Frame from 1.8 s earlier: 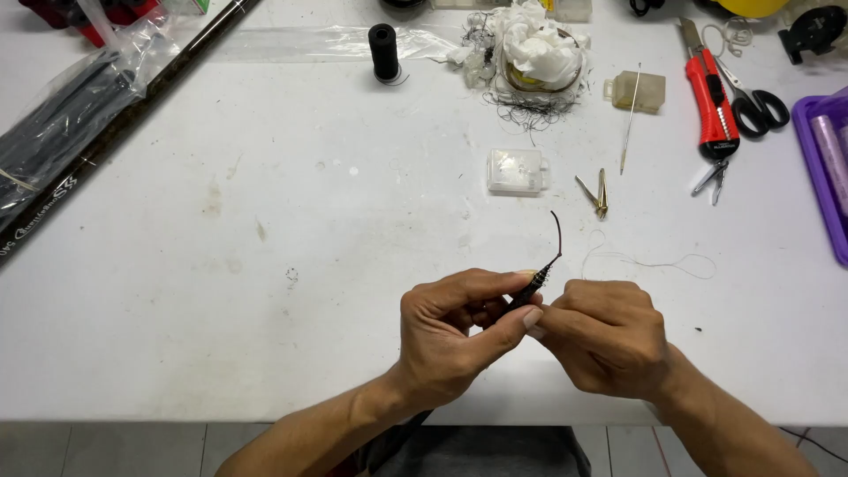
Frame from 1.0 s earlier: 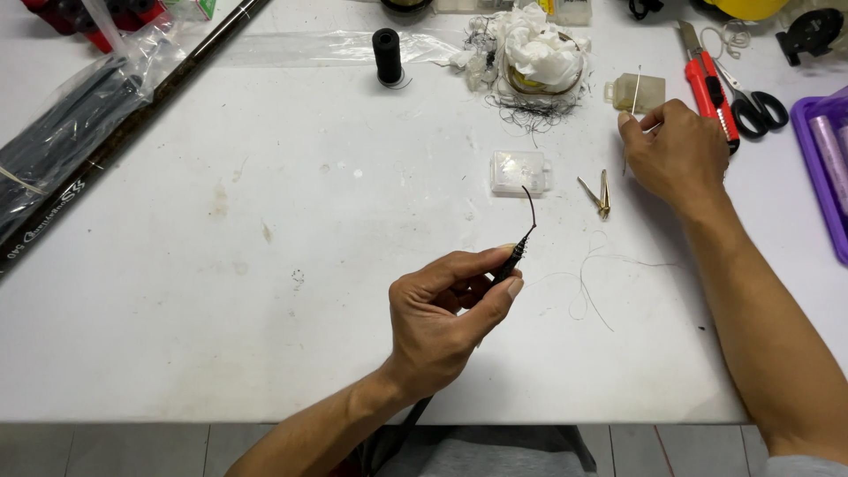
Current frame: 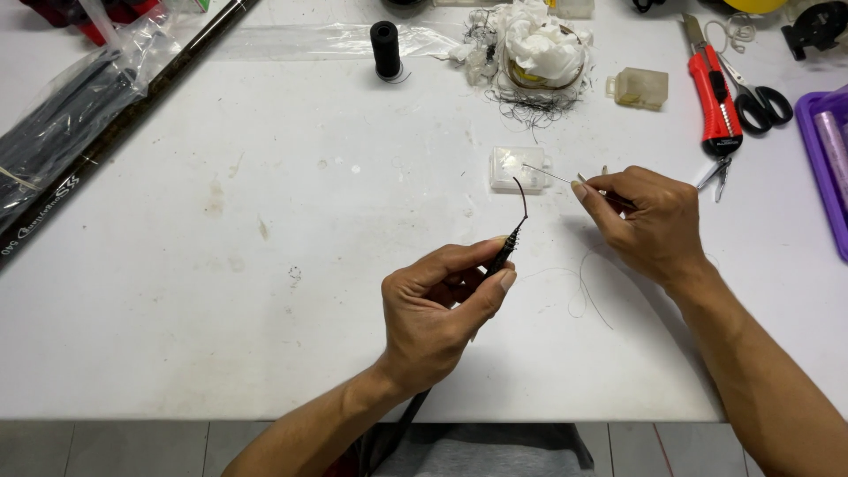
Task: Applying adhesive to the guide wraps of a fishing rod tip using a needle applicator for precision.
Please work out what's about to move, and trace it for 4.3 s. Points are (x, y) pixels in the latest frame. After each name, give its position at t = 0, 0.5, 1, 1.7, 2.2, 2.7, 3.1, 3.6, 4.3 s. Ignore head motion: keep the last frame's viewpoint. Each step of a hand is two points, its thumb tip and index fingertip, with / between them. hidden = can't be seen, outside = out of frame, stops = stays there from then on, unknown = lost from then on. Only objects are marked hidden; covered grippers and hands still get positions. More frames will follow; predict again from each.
long needle applicator: (574, 183) (573, 183) (632, 253) (589, 277) (621, 267) (654, 147) (641, 114) stops
right hand: (578, 184)/(586, 193) (578, 183)/(585, 192) (644, 258)/(658, 250) (606, 275)/(616, 275) (640, 270)/(650, 262) (658, 158)/(660, 172) (643, 118)/(648, 131) (622, 135)/(645, 133) (598, 189)/(612, 191)

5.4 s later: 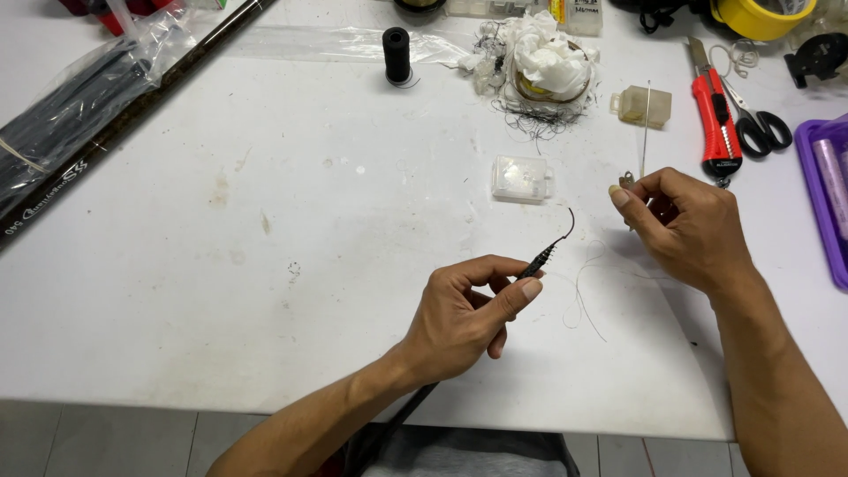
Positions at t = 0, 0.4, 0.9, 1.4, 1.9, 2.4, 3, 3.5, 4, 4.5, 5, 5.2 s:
black fishing rod with red tip cord: (527, 272) (529, 288) (342, 270) (348, 247) (348, 256) (350, 259) (347, 254) (348, 253) (344, 248) (431, 222) (515, 234) (518, 241)
gold nail clipper: (628, 199) (629, 206) (638, 229) (604, 233) (595, 241) (594, 243) (592, 252) (597, 255) (646, 163) (616, 202) (610, 205) (610, 205)
thin strand of thread: (578, 281) (580, 285) (586, 283) (584, 277) (582, 281) (582, 283) (580, 284) (582, 284) (585, 273) (575, 269) (585, 296) (565, 256)
left hand: (535, 287)/(541, 283) (539, 299)/(536, 308) (506, 267)/(507, 260) (506, 250)/(479, 265) (471, 253)/(491, 264) (472, 250)/(495, 261) (484, 245)/(492, 263) (492, 245)/(487, 264) (510, 242)/(496, 248) (482, 215)/(484, 196) (525, 247)/(534, 245) (519, 261)/(537, 255)
right hand: (618, 194)/(635, 211) (619, 198)/(632, 217) (649, 249)/(668, 194) (611, 282)/(648, 225) (602, 290)/(642, 237) (598, 291)/(641, 236) (602, 295)/(639, 245) (606, 291)/(643, 246) (639, 179)/(674, 136) (590, 191)/(611, 183) (587, 254)/(534, 229) (587, 260)/(570, 261)

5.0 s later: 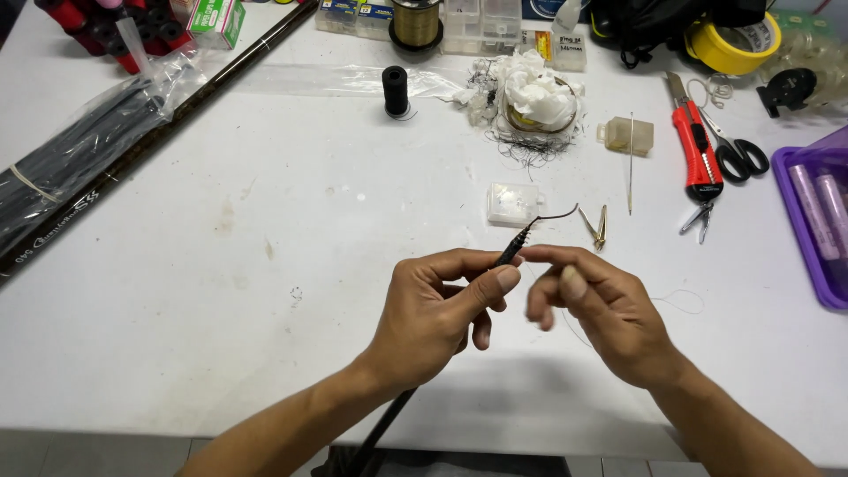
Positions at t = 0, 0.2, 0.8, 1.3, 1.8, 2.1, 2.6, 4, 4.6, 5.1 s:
black fishing rod with red tip cord: (504, 260) (507, 266) (499, 281) (488, 279) (484, 280) (485, 280) (485, 279) (486, 287) (478, 295) (481, 292)
thin strand of thread: (570, 318) (551, 279) (570, 294) (575, 292) (576, 291) (575, 292) (574, 293) (576, 298) (575, 292) (574, 291)
left hand: (513, 272)/(522, 270) (508, 285)/(525, 279) (498, 299)/(498, 292) (482, 294)/(495, 272) (485, 300)/(482, 285) (484, 299)/(488, 284) (481, 298)/(491, 287) (481, 300)/(501, 291) (492, 315)/(469, 296) (485, 312)/(484, 284)
right hand: (571, 277)/(522, 254) (573, 283)/(558, 284) (594, 302)/(589, 304) (600, 298)/(596, 303) (601, 297)/(600, 302) (598, 299)/(595, 303) (597, 299)/(596, 306) (597, 304)/(595, 301) (596, 298)/(594, 300) (595, 295)/(592, 299)

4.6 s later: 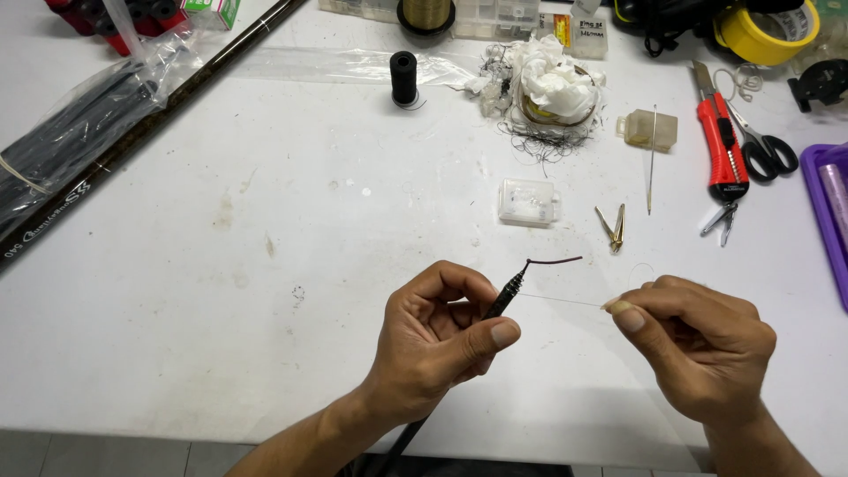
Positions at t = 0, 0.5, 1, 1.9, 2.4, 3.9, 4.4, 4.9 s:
black fishing rod with red tip cord: (496, 307) (499, 304) (504, 298) (497, 306) (510, 302) (478, 302) (469, 298) (468, 299)
long needle applicator: (651, 160) (651, 160) (651, 160) (651, 160) (651, 160) (651, 160) (656, 156) (600, 220)
thin strand of thread: (600, 305) (599, 304) (602, 308) (598, 310) (590, 312) (562, 299) (555, 289) (550, 290)
left hand: (511, 330)/(485, 308) (503, 327)/(502, 295) (498, 314)/(500, 305) (514, 326)/(500, 302) (497, 311)/(526, 312) (507, 309)/(507, 314) (499, 304)/(500, 309) (497, 305)/(499, 310)
right hand: (620, 310)/(617, 311) (620, 307)/(615, 310) (623, 312)/(620, 311) (618, 314)/(615, 315) (610, 315)/(607, 316) (645, 200)/(644, 180) (654, 163)/(663, 180) (609, 225)/(613, 232)

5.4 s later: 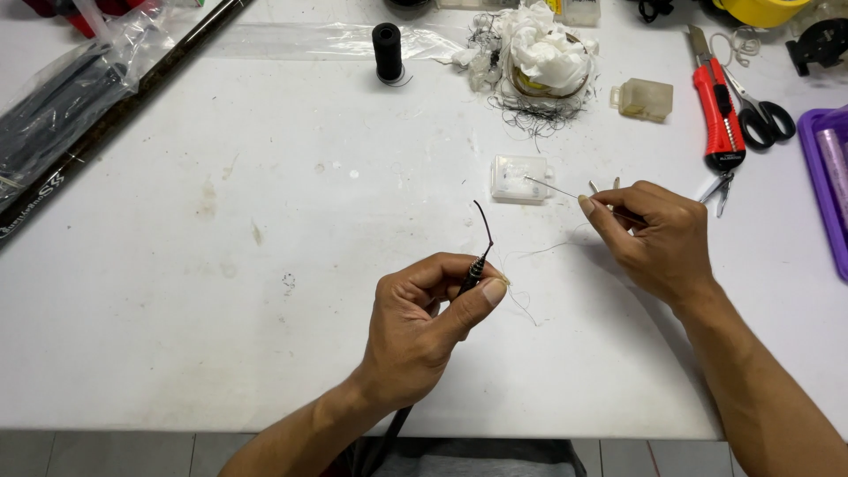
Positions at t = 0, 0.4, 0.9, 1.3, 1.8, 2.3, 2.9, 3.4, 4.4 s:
long needle applicator: (579, 197) (577, 196) (605, 212) (591, 335) (575, 322) (580, 323) (601, 209) (577, 198) (591, 196)
right hand: (587, 202)/(594, 206) (586, 199)/(591, 205) (617, 214)/(621, 218) (605, 336)/(617, 325) (589, 318)/(603, 316) (594, 322)/(607, 317) (613, 209)/(615, 214) (587, 198)/(592, 205) (602, 195)/(607, 203)

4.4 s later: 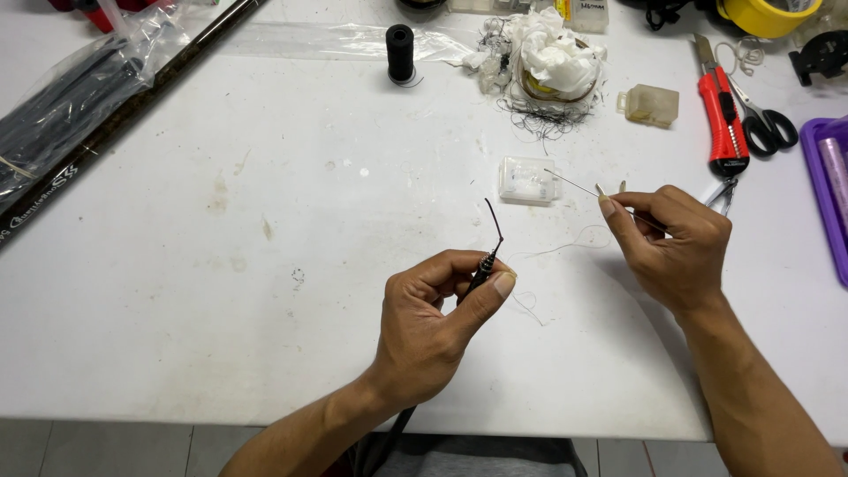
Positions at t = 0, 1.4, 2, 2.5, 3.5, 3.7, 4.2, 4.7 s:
black fishing rod with red tip cord: (478, 278) (497, 278) (501, 279) (501, 279) (491, 275) (492, 273) (456, 337) (495, 285)
long needle applicator: (600, 197) (619, 314) (603, 309) (605, 312) (660, 135) (655, 135) stops
gold nail clipper: (617, 197) (617, 197) (617, 197) (617, 197) (617, 197) (617, 197) (613, 204) (624, 262)
left hand: (507, 281)/(508, 284) (512, 290)/(500, 260) (515, 292)/(503, 262) (515, 292)/(503, 260) (501, 292)/(495, 261) (502, 287)/(497, 258) (492, 276)/(499, 269) (521, 297)/(517, 278)
right hand: (610, 197)/(615, 205) (630, 315)/(648, 312) (615, 314)/(631, 310) (615, 315)/(632, 311) (656, 138)/(660, 152) (650, 139)/(656, 149) (603, 199)/(620, 203) (612, 250)/(611, 260)

